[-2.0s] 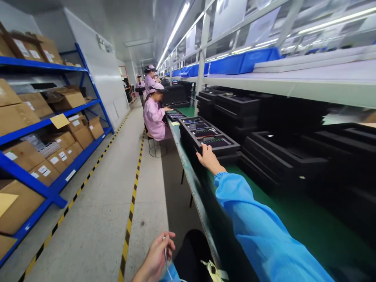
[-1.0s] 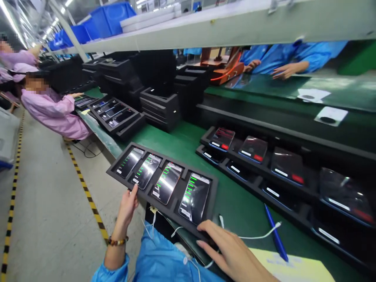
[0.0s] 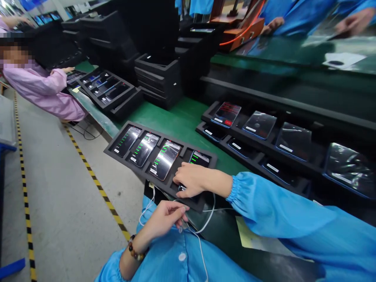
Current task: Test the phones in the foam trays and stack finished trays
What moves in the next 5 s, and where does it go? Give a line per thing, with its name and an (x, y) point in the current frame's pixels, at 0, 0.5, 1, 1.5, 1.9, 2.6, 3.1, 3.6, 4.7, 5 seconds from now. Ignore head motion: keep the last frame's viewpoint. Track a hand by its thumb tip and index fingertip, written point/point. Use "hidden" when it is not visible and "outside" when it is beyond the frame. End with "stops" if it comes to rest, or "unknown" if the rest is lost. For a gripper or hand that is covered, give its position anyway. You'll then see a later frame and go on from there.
blue-edged smartphone: (195, 171) (197, 170) (199, 175) (196, 185) (198, 179) (193, 185) (190, 185) stops
white charging cable: (203, 228) (203, 228) (204, 228) (205, 224) (206, 221) (204, 226) (202, 228) (211, 210) (172, 219) (172, 219)
white charging cable: (146, 208) (146, 208) (146, 208) (146, 208) (146, 208) (146, 208) (146, 208) (146, 208) (139, 224) (146, 219)
left hand: (189, 209)/(191, 212) (188, 206)/(190, 212) (189, 207)/(190, 213) (191, 211)/(188, 216) (197, 210)/(198, 217) (191, 209)/(194, 215) (189, 205)/(192, 215) (210, 215)/(202, 216) (133, 184)/(145, 182) unknown
right hand: (178, 197)/(181, 188) (182, 194)/(183, 191) (183, 188)/(191, 187) (177, 175)/(185, 177) (191, 161)/(194, 157) (192, 162)/(198, 165) (190, 164)/(196, 164) (204, 154)/(204, 156) (147, 170)/(155, 167) (142, 166)/(157, 171)

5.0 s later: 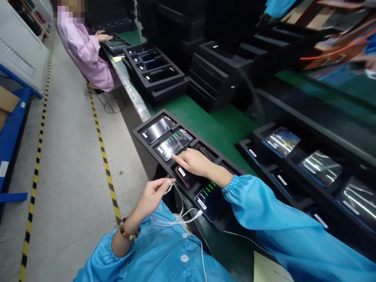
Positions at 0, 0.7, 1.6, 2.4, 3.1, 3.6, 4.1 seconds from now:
white charging cable: (163, 213) (180, 208) (159, 199) stops
thin white charging cable: hidden hidden (173, 215) (142, 208) (158, 212) (154, 210) (136, 198)
right hand: (169, 159)/(181, 170) (190, 152)/(196, 152) (194, 155)/(195, 156) (194, 156)/(195, 156) (193, 155)/(195, 155) (192, 153)/(197, 154) (191, 152)/(196, 154)

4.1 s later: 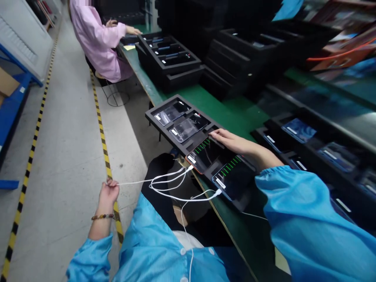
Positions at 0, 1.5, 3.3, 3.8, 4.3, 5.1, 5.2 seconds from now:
black foam tray: (198, 142) (198, 142) (188, 140) (179, 139) (186, 141) (194, 144) (197, 142)
blue-edged smartphone: (234, 176) (234, 176) (232, 175) (228, 163) (240, 162) (252, 167) (255, 167)
orange-edged smartphone: (205, 154) (205, 154) (194, 153) (189, 149) (198, 151) (206, 154) (209, 152)
dark smartphone: (190, 126) (174, 136) (168, 134) (159, 135) (167, 138) (174, 138) (180, 137)
dark smartphone: (172, 111) (172, 111) (168, 112) (155, 113) (157, 116) (171, 111) (177, 109)
thin white charging cable: (144, 182) (165, 139) (166, 176) stops
left hand: (107, 174)/(110, 176) (169, 136)/(166, 145) (151, 116)/(151, 112) (140, 118)/(138, 117) (141, 119)/(141, 115) (157, 115)/(156, 112) (173, 129)/(175, 123)
right hand: (208, 133)/(210, 139) (183, 118)/(187, 117) (335, 190)/(336, 190) (275, 143)/(278, 140) (263, 133)/(267, 135) (259, 172)/(254, 159) (261, 179)/(253, 164)

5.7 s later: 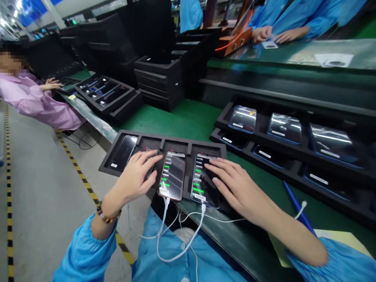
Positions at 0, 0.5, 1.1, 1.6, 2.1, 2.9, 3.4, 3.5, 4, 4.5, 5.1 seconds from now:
left hand: (157, 172)/(165, 159) (144, 162)/(150, 147) (138, 166)/(144, 160) (143, 165)/(143, 153) (152, 160)/(153, 144) (151, 161)/(151, 146) (150, 161)/(152, 146) (150, 161)/(152, 146) (139, 165)/(138, 153) (138, 193)/(134, 202) (133, 187)/(130, 196)
right hand: (215, 180)/(205, 166) (220, 176)/(211, 162) (222, 183)/(211, 169) (223, 182)/(215, 168) (224, 184)/(216, 172) (186, 187)/(174, 180) (204, 170)/(193, 161) (207, 167)/(197, 158) (213, 164)/(206, 153) (212, 163)/(207, 152) (207, 161)/(204, 154)

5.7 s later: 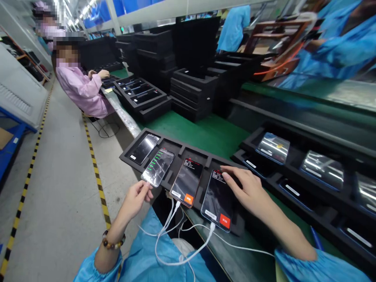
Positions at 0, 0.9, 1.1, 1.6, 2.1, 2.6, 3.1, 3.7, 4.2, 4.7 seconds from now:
dark smartphone: (144, 148) (144, 148) (144, 148) (144, 148) (144, 148) (144, 148) (144, 148) (142, 148) (145, 153) (143, 158)
white charging cable: (188, 259) (188, 259) (188, 259) (188, 259) (188, 259) (203, 243) (206, 217) (133, 245) (134, 231) (135, 219)
white charging cable: (167, 226) (167, 226) (167, 226) (167, 226) (177, 220) (193, 221) (179, 226) (144, 236) (146, 227) (150, 218)
thin white charging cable: (144, 230) (137, 226) (138, 226) (140, 226) (137, 206) stops
left hand: (153, 180)/(152, 189) (153, 183)/(155, 192) (153, 183)/(156, 192) (146, 184)/(147, 190) (183, 198)/(183, 201) (210, 221)/(204, 236) (222, 218)/(215, 231) (111, 184)/(124, 182) (117, 174)/(132, 175) (131, 166)/(139, 173)
right hand: (220, 174)/(215, 169) (167, 177)/(157, 172) (167, 176)/(157, 171) (199, 163)/(194, 159) (210, 165)/(204, 161) (221, 166)/(217, 168) (219, 166)/(218, 169) (146, 147)/(150, 153) (124, 147)/(138, 155) (130, 149)/(134, 148)

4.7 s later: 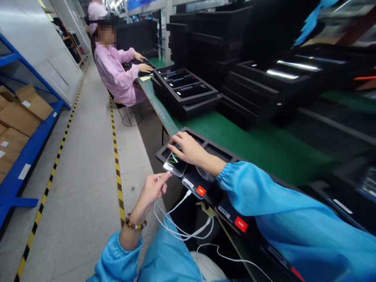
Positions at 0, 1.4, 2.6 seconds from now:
left hand: (174, 171)/(175, 179) (173, 166)/(167, 173) (152, 172)/(150, 175)
right hand: (168, 149)/(170, 148) (183, 144)/(189, 145) (177, 152)/(183, 139)

